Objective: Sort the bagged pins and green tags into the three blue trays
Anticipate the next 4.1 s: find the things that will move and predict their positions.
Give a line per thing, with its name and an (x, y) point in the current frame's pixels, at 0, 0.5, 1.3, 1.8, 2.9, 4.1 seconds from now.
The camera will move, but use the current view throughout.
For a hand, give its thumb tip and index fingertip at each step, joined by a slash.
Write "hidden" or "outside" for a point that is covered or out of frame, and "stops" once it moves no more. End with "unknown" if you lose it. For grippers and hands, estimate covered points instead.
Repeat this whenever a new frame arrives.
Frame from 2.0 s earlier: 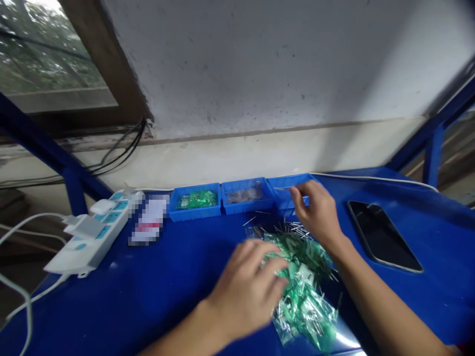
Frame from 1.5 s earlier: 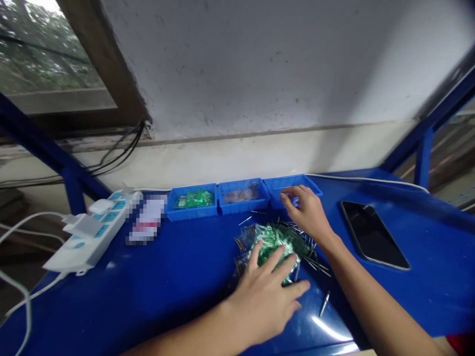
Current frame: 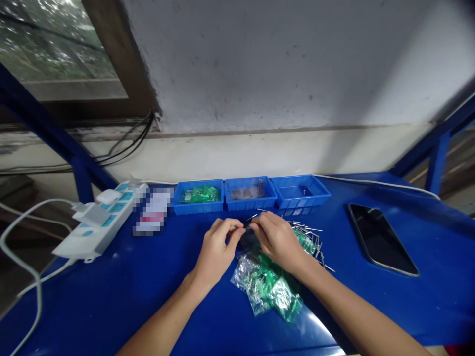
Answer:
thin metal pin: (246, 228) (294, 188) hidden hidden hidden hidden
left hand: (239, 228)/(241, 229) (250, 216)/(249, 219) (241, 224)/(246, 223) (243, 223)/(247, 229) (244, 221)/(246, 226) (306, 257)/(308, 262)
right hand: (254, 224)/(252, 229) (298, 192)/(298, 194) (255, 225)/(252, 227) (265, 218)/(262, 220) (256, 223)/(251, 223) (288, 197)/(285, 193)

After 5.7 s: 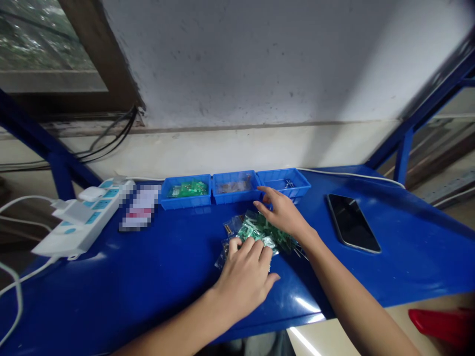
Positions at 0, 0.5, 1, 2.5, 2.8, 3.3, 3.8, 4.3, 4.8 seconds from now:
thin metal pin: hidden (270, 282) hidden (231, 222) (229, 221) (230, 221) (230, 221) (281, 183) hidden
left hand: (278, 276)/(270, 262) (262, 273)/(261, 274) (247, 234)/(249, 239) (222, 221)/(225, 231) (221, 221)/(224, 231) (223, 223)/(225, 229) (222, 221)/(226, 231) (231, 231)/(228, 237) (230, 229)/(233, 231)
right hand: (256, 202)/(256, 188) (251, 209)/(249, 198) (250, 203)/(247, 206) (239, 222)/(237, 222) (236, 220)/(237, 222) (238, 218)/(237, 223) (237, 223)/(235, 222) (279, 185)/(282, 180) (238, 209)/(240, 221)

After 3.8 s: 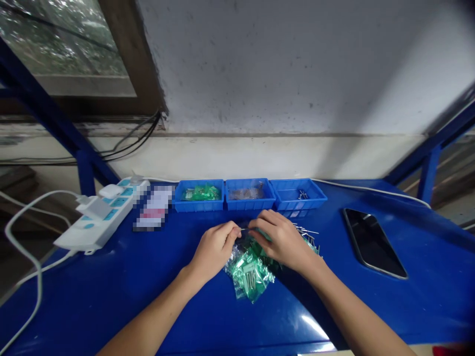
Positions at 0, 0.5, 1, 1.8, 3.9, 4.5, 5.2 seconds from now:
thin metal pin: (245, 229) (299, 194) hidden hidden hidden hidden hidden
green bag of pins: hidden hidden (246, 220) (249, 221) hidden (187, 185) (193, 191)
clear bag of brass pins: hidden hidden hidden hidden (241, 219) (248, 213) (254, 208)
left hand: (236, 228)/(239, 238) (244, 239)/(241, 245) (245, 237)/(248, 239) (242, 238)/(250, 237) unknown
right hand: (252, 232)/(249, 230) (295, 195)/(298, 190) (255, 217)/(255, 230) (253, 218)/(249, 237) (249, 221)/(242, 221) (257, 213)/(251, 214) (260, 208)/(254, 207)

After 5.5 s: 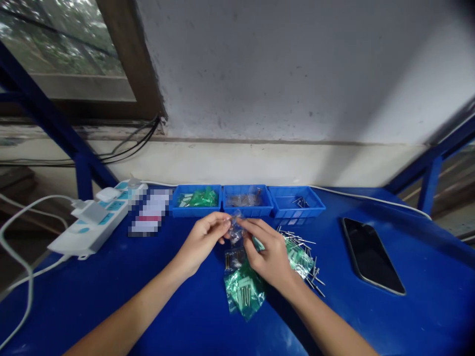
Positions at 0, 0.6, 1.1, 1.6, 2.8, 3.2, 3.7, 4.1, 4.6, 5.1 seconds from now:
clear bag of brass pins: (235, 259) (235, 259) (235, 259) (233, 257) (238, 237) (305, 168) hidden hidden hidden hidden
clear bag of brass pins: hidden hidden hidden hidden hidden (234, 237) (234, 240) (231, 235) (238, 233) (337, 182)
left hand: (229, 222)/(233, 223) (223, 227)/(231, 235) (227, 235)/(231, 231) (229, 256)/(225, 253) (228, 244)/(236, 235) (234, 240)/(231, 227) (223, 239)/(228, 244) (226, 231)/(232, 244) (226, 239)/(234, 233) (234, 253)/(234, 255)
right hand: (249, 234)/(235, 221) (244, 235)/(232, 228) (248, 229)/(247, 232) (260, 217)/(257, 210) (244, 226)/(244, 241) (294, 187)/(292, 183) (242, 226)/(244, 243) (239, 238)/(237, 238) (243, 223)/(241, 240) (314, 191)/(314, 191)

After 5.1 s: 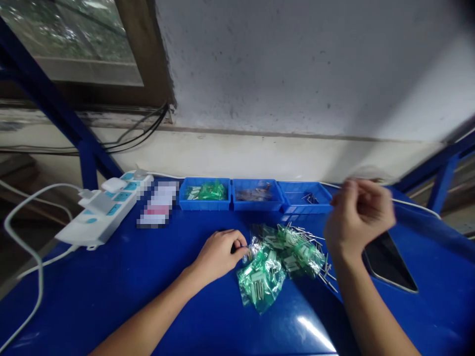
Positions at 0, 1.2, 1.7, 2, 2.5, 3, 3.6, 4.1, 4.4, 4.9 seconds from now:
clear bag of brass pins: (252, 249) (251, 231) (353, 172) hidden hidden hidden hidden hidden hidden hidden
clear bag of brass pins: hidden hidden (254, 236) (254, 236) (242, 224) (257, 211) (248, 227) (250, 226) (244, 224) (322, 191)
left hand: (246, 248)/(246, 249) (240, 233)/(250, 227) (254, 242)/(251, 234) (246, 241)/(243, 232) (231, 227)/(235, 229) (228, 226)/(233, 227) (237, 233)/(244, 236) (238, 235)/(242, 232) (234, 228)/(238, 227) (257, 260)/(258, 244)
right hand: (338, 186)/(336, 186) (257, 221)/(259, 242) (343, 189)/(343, 183) (269, 214)/(266, 204) (257, 223)/(253, 237) (268, 219)/(266, 221) (262, 231)/(258, 230) (264, 232)/(257, 230) (258, 233)/(249, 232) (326, 195)/(324, 193)

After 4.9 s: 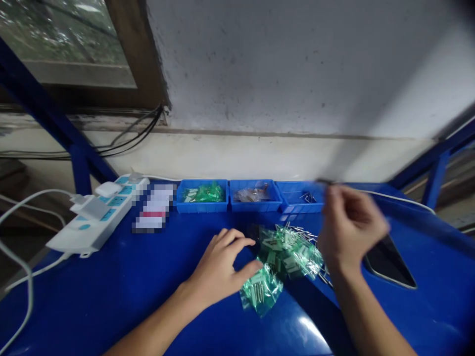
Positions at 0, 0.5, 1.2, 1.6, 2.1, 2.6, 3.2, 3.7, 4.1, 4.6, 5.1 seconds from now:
green bag of pins: (260, 292) (260, 292) (232, 227) (275, 204) (234, 222) (240, 234) (224, 187) hidden hidden hidden hidden
green bag of pins: hidden hidden (254, 282) (254, 282) (254, 282) (254, 282) (254, 282) (257, 279) (230, 227) (250, 218) (247, 227)
left hand: (257, 261)/(257, 244) (242, 252)/(243, 241) (229, 234)/(237, 231) (238, 242)/(246, 232) (229, 229)/(234, 222) (229, 224)/(237, 236) (222, 189)/(220, 185) (257, 272)/(250, 255) (234, 233)/(229, 229) (239, 229)/(245, 232) (246, 241)/(251, 235)
right hand: (324, 193)/(322, 191) (262, 217)/(258, 212) (255, 219)/(244, 230) (276, 209)/(277, 206) (255, 235)/(246, 233) (258, 241)/(238, 231) (264, 231)/(253, 221) (270, 219)/(262, 213) (257, 223)/(250, 225) (261, 228)/(257, 225) (259, 222)/(251, 235)

